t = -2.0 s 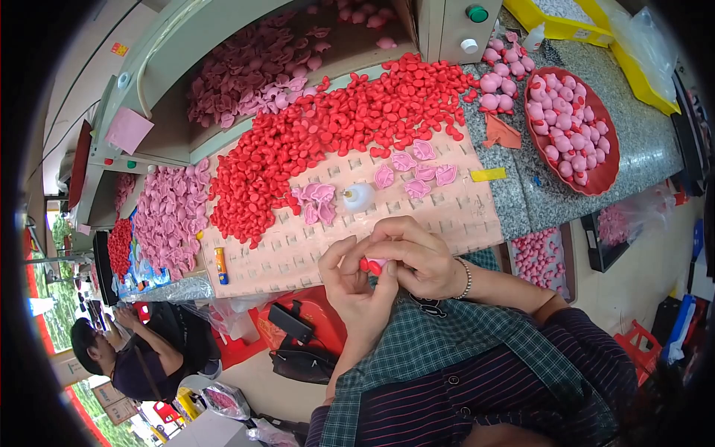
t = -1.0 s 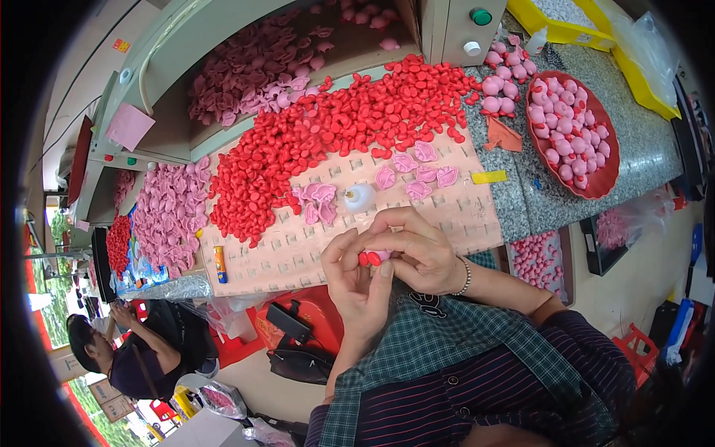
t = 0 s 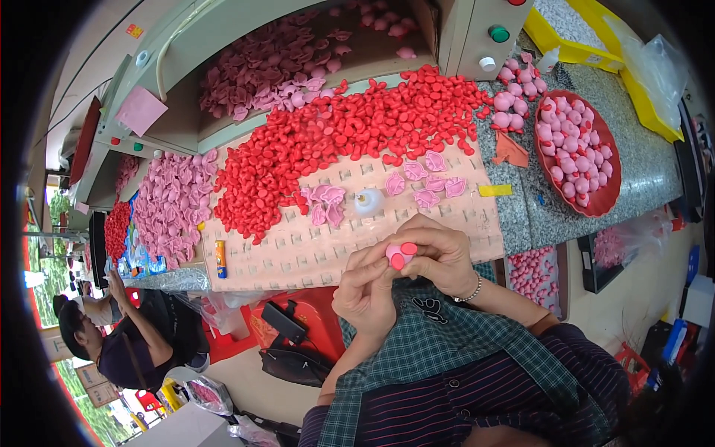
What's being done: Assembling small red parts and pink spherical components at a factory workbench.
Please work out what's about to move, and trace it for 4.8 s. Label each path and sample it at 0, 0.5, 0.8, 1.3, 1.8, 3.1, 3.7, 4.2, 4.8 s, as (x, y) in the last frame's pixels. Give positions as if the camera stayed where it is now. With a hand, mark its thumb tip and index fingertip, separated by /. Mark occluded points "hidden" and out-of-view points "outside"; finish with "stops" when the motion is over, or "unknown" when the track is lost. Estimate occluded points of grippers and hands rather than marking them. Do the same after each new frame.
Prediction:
left hand: (393, 267)/(383, 263) (389, 267)/(379, 262) (384, 270)/(375, 261) (415, 279)/(390, 256) (415, 283)/(395, 261) (403, 273)/(387, 251) (402, 269)/(386, 247) unknown

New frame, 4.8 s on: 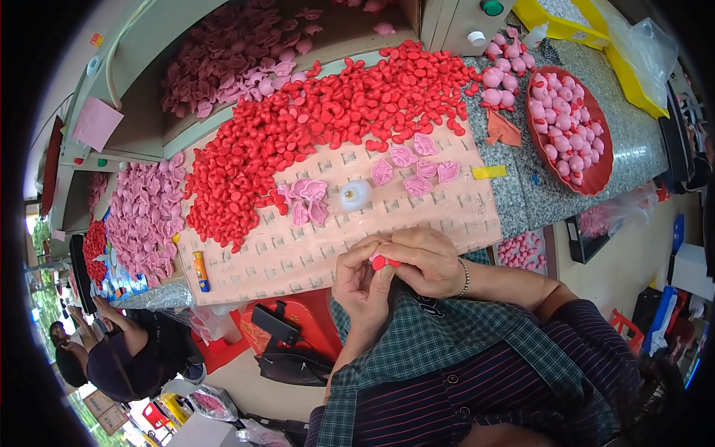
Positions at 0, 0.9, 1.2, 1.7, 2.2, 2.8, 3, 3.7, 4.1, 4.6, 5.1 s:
pink round toy body with red feet: (382, 261) (397, 252) (391, 253) (386, 255) (383, 265) (385, 262) (391, 257) (398, 263) (400, 262) (407, 255) (404, 257)
left hand: (392, 265)/(373, 246) (385, 259)/(378, 253) (379, 260)/(373, 255) (389, 266)/(372, 251) (392, 270)/(371, 260) (391, 266)/(370, 259) (394, 261)/(376, 252) (394, 262)/(387, 252) (391, 264)/(387, 251) (416, 263)/(390, 233) (407, 263)/(392, 239)
right hand: (394, 264)/(385, 249) (395, 259)/(392, 239) (392, 262)/(389, 240) (389, 263)/(384, 242) (392, 266)/(384, 248) (392, 267)/(384, 245) (391, 267)/(387, 242) (401, 266)/(397, 248) (404, 264)/(400, 249) (407, 267)/(402, 245) (405, 263)/(401, 244)

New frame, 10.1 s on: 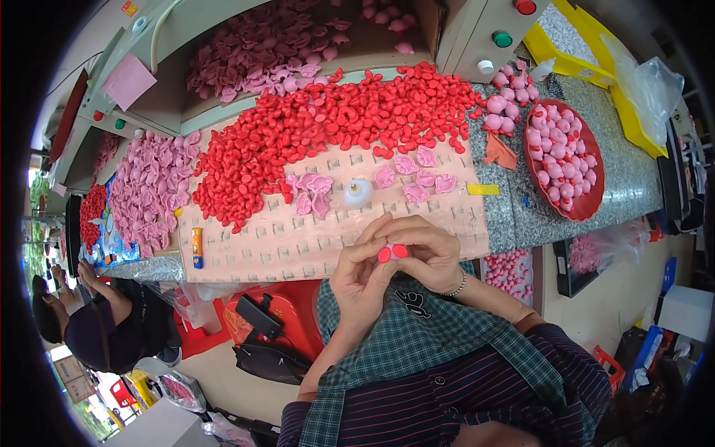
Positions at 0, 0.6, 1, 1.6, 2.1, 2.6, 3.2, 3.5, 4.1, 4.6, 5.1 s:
pink round toy body with red feet: (392, 253) (388, 254) (387, 260) (390, 272) (387, 244) (385, 247) (386, 255) (383, 257) (389, 256) (391, 252) (388, 257)
left hand: (396, 264)/(382, 243) (376, 263)/(363, 243) (391, 276)/(372, 251) (396, 289)/(380, 274) (391, 259)/(375, 237) (390, 260)/(378, 232) (386, 266)/(380, 244) (393, 268)/(374, 244) (401, 266)/(382, 244) (396, 263)/(381, 242) (387, 269)/(379, 265)
right hand: (392, 265)/(391, 241) (398, 267)/(382, 236) (393, 270)/(383, 236) (400, 286)/(381, 258) (401, 241)/(381, 230) (401, 244)/(373, 235) (396, 260)/(386, 236) (399, 263)/(393, 247) (402, 258)/(393, 243) (409, 249)/(400, 236) (408, 259)/(395, 244)

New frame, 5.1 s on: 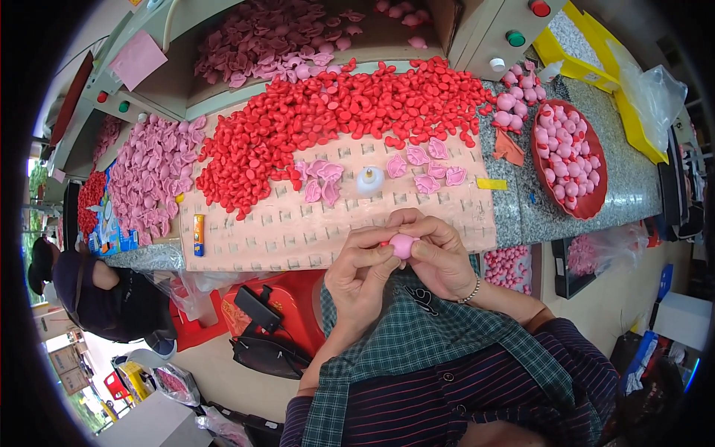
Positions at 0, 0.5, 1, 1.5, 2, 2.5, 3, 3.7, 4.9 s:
pink round toy body with red feet: (400, 246) (398, 247) (402, 246) (398, 249) (398, 247) (403, 248) (404, 248) (398, 229) hidden
right hand: (420, 249)/(408, 232) (416, 247)/(405, 234) (419, 243)/(404, 229) (420, 249)/(413, 238) (418, 247)/(411, 238) (419, 256)/(409, 234) (410, 265)/(406, 241) (405, 244)/(402, 214) (560, 175)/(572, 166)

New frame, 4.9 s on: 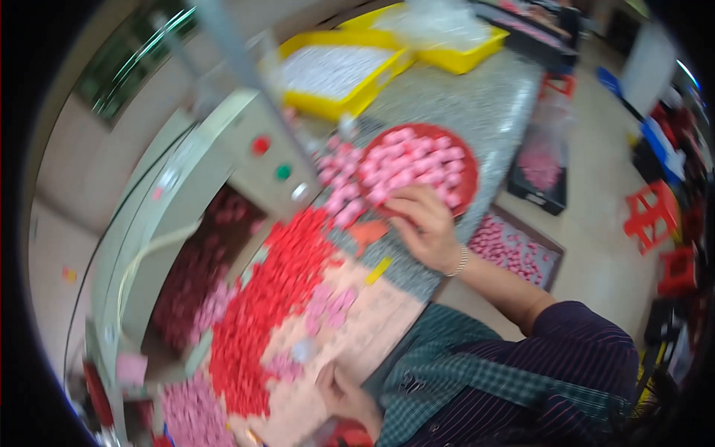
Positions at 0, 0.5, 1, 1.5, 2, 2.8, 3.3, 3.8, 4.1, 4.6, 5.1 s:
pink plastic half shell: (347, 298) (340, 297) (351, 343) (367, 353) (367, 341) (360, 354) (351, 368) (348, 376) (351, 383) (343, 363) (343, 363)
red plastic feet piece: hidden hidden hidden hidden hidden (282, 395) (343, 371) stops
left hand: (338, 371)/(332, 365) (323, 389)/(313, 386) (350, 372)/(338, 372) (362, 371)/(354, 368) (278, 383)/(273, 381) (285, 400)/(275, 394) (346, 379)/(337, 373) (340, 380)/(334, 368) (336, 385)/(333, 374) (350, 376)/(325, 371) (352, 375)/(328, 367)
right hand: (399, 220)/(395, 206) (345, 305)/(333, 301) (360, 345)/(350, 344) (368, 356)/(354, 356) (364, 338)/(353, 338) (363, 354)/(350, 350) (352, 370)/(340, 364) (349, 377)/(332, 371) (357, 385)/(336, 384) (347, 366)/(340, 369) (345, 368)/(342, 372)

